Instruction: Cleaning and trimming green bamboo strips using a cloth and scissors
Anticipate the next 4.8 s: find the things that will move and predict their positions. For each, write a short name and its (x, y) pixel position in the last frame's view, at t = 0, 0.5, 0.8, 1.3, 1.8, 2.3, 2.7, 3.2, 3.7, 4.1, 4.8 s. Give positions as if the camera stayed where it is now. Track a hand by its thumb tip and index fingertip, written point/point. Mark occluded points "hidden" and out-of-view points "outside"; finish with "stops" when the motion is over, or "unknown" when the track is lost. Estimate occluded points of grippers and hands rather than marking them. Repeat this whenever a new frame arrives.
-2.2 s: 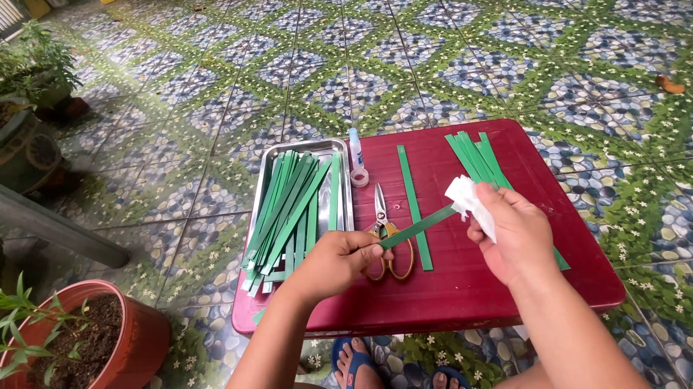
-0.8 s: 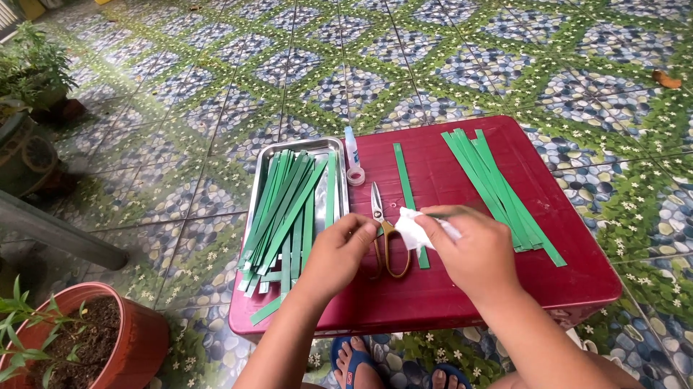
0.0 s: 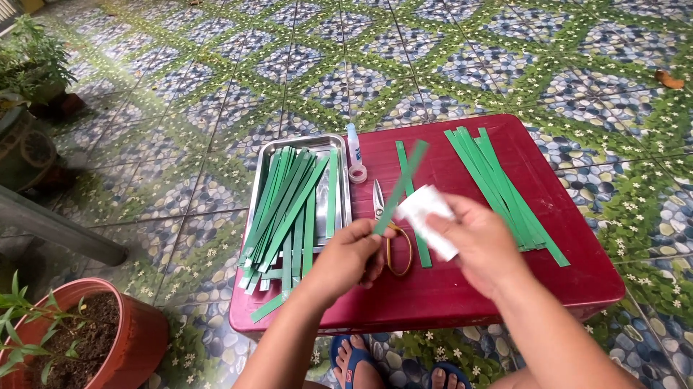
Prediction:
white folded cloth: (427, 216) (468, 199) (431, 221) (461, 202) (398, 245) (422, 221) (419, 224) (407, 234) (427, 233) (447, 260) (453, 258)
dark green bamboo strip: (398, 189) (425, 222) (426, 219) (424, 224) (416, 218) (414, 230) (416, 227) (413, 227) (391, 191) (379, 212) (381, 216)
left hand: (377, 237)/(388, 242) (383, 250)/(386, 270) (387, 251)/(390, 272) (387, 252)/(388, 274) (388, 251)/(383, 268) (388, 246)/(379, 278) (390, 246)/(378, 275) (387, 246)/(376, 275) (370, 226)/(372, 249) (390, 239)/(389, 239) (337, 201)/(343, 216)
right hand: (426, 217)/(426, 195) (469, 185)/(471, 198) (425, 210)/(432, 222) (460, 189)/(463, 202) (388, 232)/(394, 242) (421, 209)/(425, 220) (421, 213)/(422, 225) (408, 222)/(414, 235) (430, 227)/(428, 224) (431, 233)/(431, 224) (452, 225)/(448, 231)

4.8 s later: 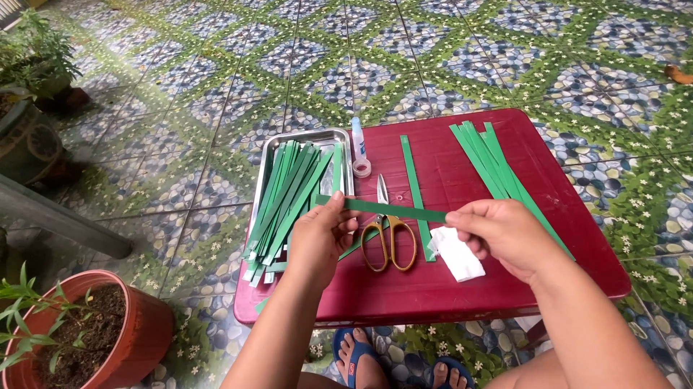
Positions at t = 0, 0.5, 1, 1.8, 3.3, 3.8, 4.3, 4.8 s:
white folded cloth: (457, 255) (457, 255) (457, 255) (457, 255) (457, 255) (450, 248) (468, 232) (459, 241)
dark green bamboo strip: (384, 210) (393, 204) (414, 200) (412, 196) (359, 209) (339, 198) (339, 192) (349, 205)
left hand: (340, 195)/(346, 209) (322, 192)/(349, 201) (338, 204)/(353, 190) (350, 199)/(342, 211) (373, 212)/(377, 221) (347, 215)/(358, 213) (335, 213)/(350, 212) (342, 227)/(361, 223)
right hand: (456, 219)/(452, 226) (464, 207)/(456, 211) (474, 210)/(467, 189) (472, 197)/(477, 185) (407, 265)/(398, 258) (441, 246)/(455, 221) (458, 233)/(460, 216) (457, 237)/(442, 223)

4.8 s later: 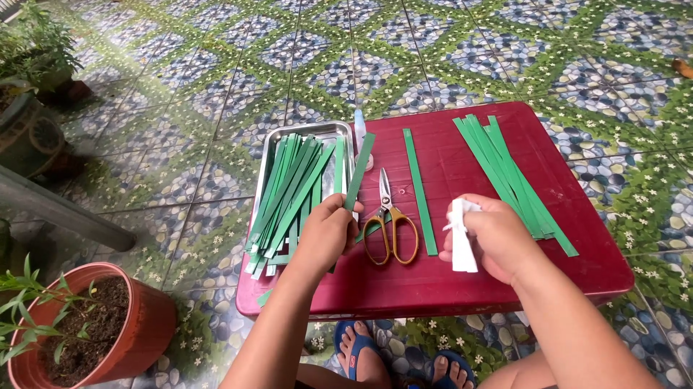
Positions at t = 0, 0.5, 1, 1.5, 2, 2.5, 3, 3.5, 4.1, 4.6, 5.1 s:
white folded cloth: (462, 234) (451, 247) (405, 249) (413, 277) (400, 259) (394, 253) (395, 239) (431, 207) (434, 206) (423, 222) (420, 216)
dark green bamboo strip: (352, 198) (377, 203) (393, 201) (415, 213) (519, 186) (514, 185) (514, 194) stops
light green bamboo strip: (301, 199) (301, 199) (301, 199) (301, 199) (301, 199) (301, 199) (301, 199) (306, 185) (303, 189) (444, 188) (445, 176)
left hand: (344, 220)/(363, 217) (381, 220)/(390, 226) (420, 238)/(405, 229) (424, 262)/(416, 253) (404, 254)/(399, 247) (402, 243)/(399, 239) (402, 227)/(396, 230) (308, 218)/(293, 206) (293, 225)/(289, 223) (397, 229)/(400, 232) (392, 220)/(400, 240)
right hand: (460, 230)/(445, 216) (444, 211)/(423, 203) (411, 222)/(403, 209) (401, 228)/(393, 225) (515, 174)/(517, 166) (517, 185)/(517, 174) (391, 247)/(387, 230) (433, 208)/(429, 205) (433, 207)/(429, 205) (420, 221)/(412, 216) (444, 239)/(415, 217)

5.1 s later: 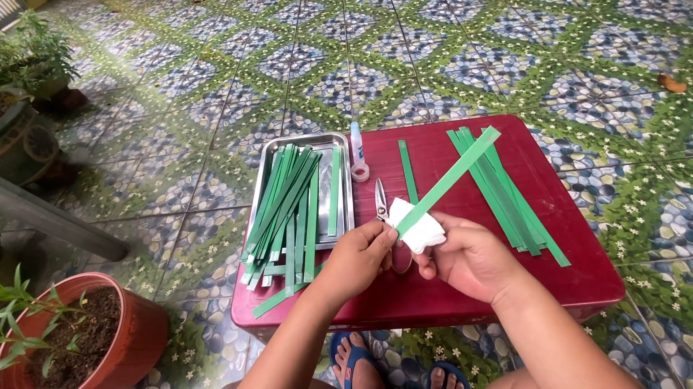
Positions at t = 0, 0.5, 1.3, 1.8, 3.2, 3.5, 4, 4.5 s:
white folded cloth: (417, 226) (421, 214) (454, 194) (467, 185) (407, 220) (425, 210) (428, 210) (466, 189)
light green bamboo strip: (442, 187) (454, 203) (446, 211) (445, 209) (455, 207) (444, 206) (448, 208) (441, 209)
left hand: (390, 230)/(398, 250) (400, 236)/(402, 251) (387, 237)/(393, 252) (384, 235)/(390, 249) (398, 240)/(402, 237) (390, 244)/(390, 237) (397, 248)/(399, 239) (385, 244)/(387, 238)
right hand: (441, 249)/(412, 227) (418, 216)/(429, 232) (452, 198)/(462, 220) (469, 185)/(474, 217) (401, 226)/(410, 242) (420, 217)/(429, 232) (422, 220)/(436, 241) (462, 190)/(476, 208)

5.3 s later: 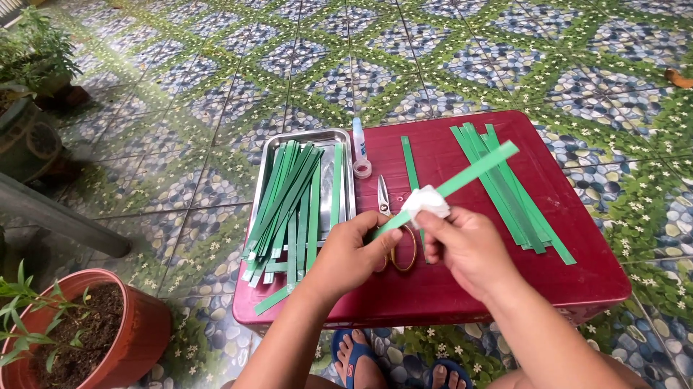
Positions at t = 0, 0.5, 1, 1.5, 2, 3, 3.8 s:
white folded cloth: (426, 204) (422, 209) (401, 258) (383, 321) (389, 267) (428, 208) (432, 204)
light green bamboo strip: (444, 190) (449, 192) (410, 239) (348, 227) (392, 270) (447, 191) (454, 194)
left hand: (399, 235)/(398, 237) (403, 233)/(410, 256) (397, 223)/(405, 218) (342, 191)/(362, 206) (397, 232)/(398, 252) (410, 252)/(421, 257) (397, 235)/(407, 242)
right hand: (418, 213)/(427, 229) (419, 212)/(424, 231) (394, 268)/(410, 280) (386, 336)/(404, 332) (387, 276)/(391, 285) (426, 211)/(433, 224) (431, 213)/(440, 226)

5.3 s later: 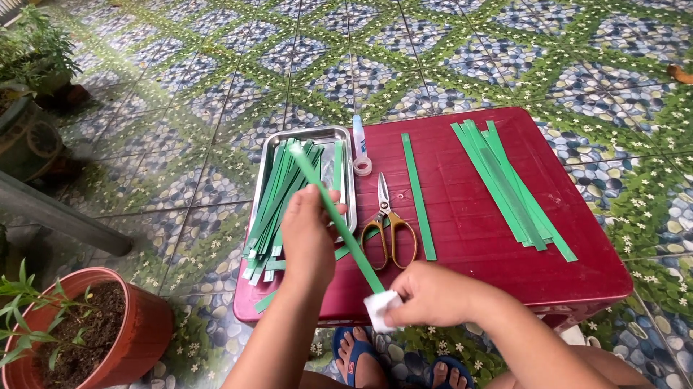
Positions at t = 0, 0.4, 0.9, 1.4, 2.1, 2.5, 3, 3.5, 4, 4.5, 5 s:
white folded cloth: (382, 310) (441, 260) (463, 256) stops
light green bamboo strip: (341, 227) (338, 263) (377, 285) (395, 239) (418, 197) (420, 195) (462, 192) (473, 226) (462, 240) (446, 235) (440, 237)
left hand: (310, 189)/(324, 192) (305, 192)/(325, 190) (392, 215)/(417, 242) (391, 248)/(395, 251) (339, 215)/(338, 202) (340, 212)/(335, 202) (370, 217)/(363, 208) (397, 226)/(394, 220) (398, 233)/(396, 230) (390, 223)/(389, 215) (398, 228)/(396, 221)
right hand: (385, 325)/(397, 326) (443, 270)/(451, 272) (406, 229)/(402, 227) (437, 205)/(441, 220) (485, 184)/(480, 180) (486, 182)/(479, 178) (428, 214)/(427, 209) (416, 225)/(420, 225) (416, 227)/(420, 244) (415, 226)/(415, 238) (412, 229)/(405, 235)

